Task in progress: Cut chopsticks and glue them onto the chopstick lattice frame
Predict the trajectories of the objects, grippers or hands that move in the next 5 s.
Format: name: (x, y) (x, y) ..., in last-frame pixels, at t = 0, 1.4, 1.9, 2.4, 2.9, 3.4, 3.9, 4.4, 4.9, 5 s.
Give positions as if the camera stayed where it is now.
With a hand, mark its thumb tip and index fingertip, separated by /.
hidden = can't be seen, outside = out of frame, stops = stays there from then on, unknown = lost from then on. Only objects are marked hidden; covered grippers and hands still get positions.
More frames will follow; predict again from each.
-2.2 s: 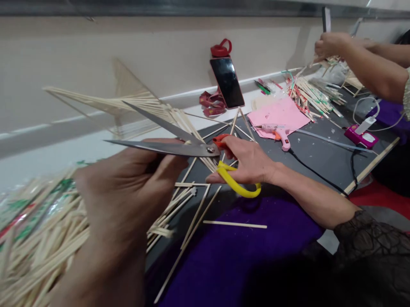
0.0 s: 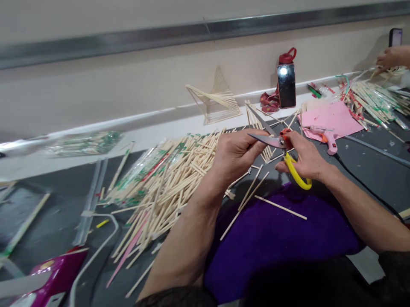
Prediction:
left hand: (187, 142)/(191, 148) (186, 141)/(190, 147) (186, 144)/(188, 151) (185, 142)/(181, 158) (185, 142)/(185, 143) (188, 144)/(187, 149) (183, 142)/(184, 151) (184, 143)/(185, 144) (185, 146)/(186, 152) (186, 145)/(187, 151)

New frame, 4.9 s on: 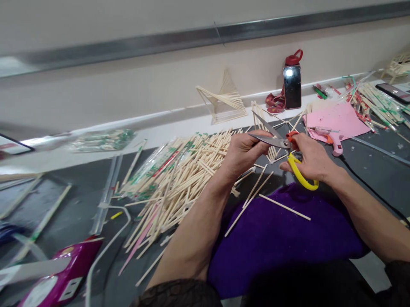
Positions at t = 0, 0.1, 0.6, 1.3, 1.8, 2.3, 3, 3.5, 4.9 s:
left hand: (190, 145)/(191, 151) (191, 144)/(192, 150) (191, 143)/(192, 147) (190, 141)/(187, 154) (192, 141)/(184, 157) (192, 142)/(188, 152) (191, 142)/(185, 158) (192, 144)/(193, 151) (189, 142)/(190, 145)

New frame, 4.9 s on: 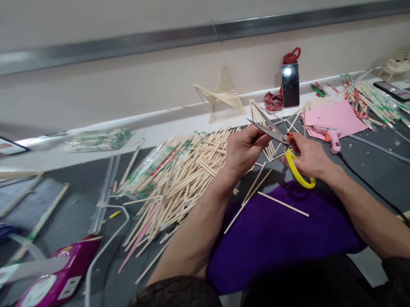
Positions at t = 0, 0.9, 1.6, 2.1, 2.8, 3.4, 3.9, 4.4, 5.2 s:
left hand: (187, 139)/(188, 143) (190, 141)/(189, 150) (190, 140)/(188, 151) (189, 140)/(185, 152) (190, 143)/(182, 160) (191, 142)/(182, 159) (188, 139)/(189, 143) (190, 140)/(184, 155) (189, 140)/(186, 152)
right hand: (201, 160)/(205, 150) (194, 165)/(204, 152) (203, 160)/(205, 148) (199, 161)/(206, 147) (195, 167)/(204, 148) (198, 164)/(206, 152) (195, 161)/(206, 147) (195, 165)/(203, 149) (203, 161)/(205, 149)

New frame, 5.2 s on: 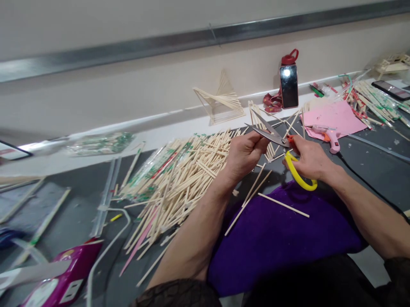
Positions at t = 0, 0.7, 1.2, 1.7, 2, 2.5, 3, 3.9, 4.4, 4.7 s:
left hand: (187, 141)/(185, 153) (189, 142)/(182, 158) (189, 144)/(186, 153) (185, 143)/(182, 157) (187, 144)/(186, 143) (188, 143)/(183, 158) (188, 144)/(181, 161) (190, 144)/(186, 151) (187, 142)/(185, 154) (190, 143)/(183, 160)
right hand: (202, 162)/(204, 149) (195, 168)/(202, 150) (195, 165)/(202, 153) (203, 164)/(204, 151) (199, 161)/(205, 150) (195, 167)/(203, 148) (194, 169)/(202, 153) (196, 164)/(203, 151) (195, 166)/(203, 149) (194, 168)/(202, 150)

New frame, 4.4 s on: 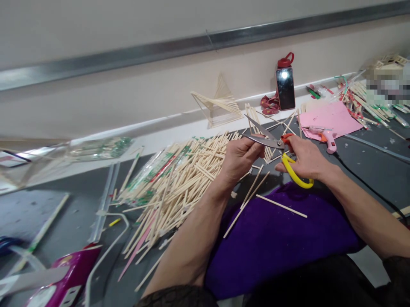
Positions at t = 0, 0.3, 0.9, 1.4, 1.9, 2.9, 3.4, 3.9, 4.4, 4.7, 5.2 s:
scissors with yellow and red handles: (280, 144) (279, 145) (281, 145) (282, 144) (281, 144) (281, 146) (281, 145) (281, 145) (280, 146) (280, 146) (286, 138)
left hand: (184, 143)/(182, 156) (186, 144)/(180, 161) (186, 145)/(185, 156) (186, 146)/(185, 148) (185, 145)/(184, 157) (187, 147)/(188, 153) (186, 146)/(185, 158) (184, 144)/(185, 156) (188, 146)/(183, 160) (186, 146)/(182, 159) (185, 141)/(189, 146)
right hand: (192, 167)/(200, 150) (191, 169)/(199, 151) (199, 165)/(202, 154) (199, 162)/(203, 151) (194, 165)/(204, 151) (198, 165)/(201, 150) (200, 164)/(202, 150) (193, 168)/(200, 148) (194, 168)/(202, 155) (198, 166)/(201, 151) (200, 156)/(207, 152)

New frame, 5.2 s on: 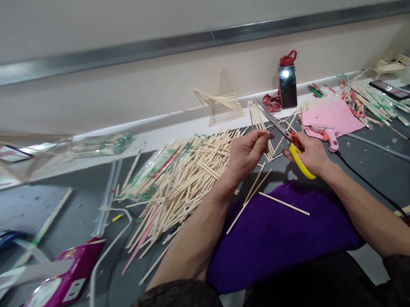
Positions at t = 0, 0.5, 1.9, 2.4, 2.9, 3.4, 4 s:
scissors with yellow and red handles: (288, 136) (299, 129) outside outside outside outside (384, 154)
short wooden chopstick piece: hidden hidden (285, 159) (282, 160) (275, 158) (276, 164) (281, 136)
left hand: (188, 138)/(192, 144) (184, 132)/(186, 128) (196, 142)/(200, 140) (198, 143)/(200, 141) (196, 143)/(198, 141) (199, 146)/(200, 145) (201, 145)/(207, 134)
right hand: (202, 154)/(209, 150) (204, 146)/(218, 147) (288, 157)/(301, 158) (287, 135)/(297, 134) (293, 168)/(302, 171) (283, 163)/(294, 164) (285, 155)/(286, 153)

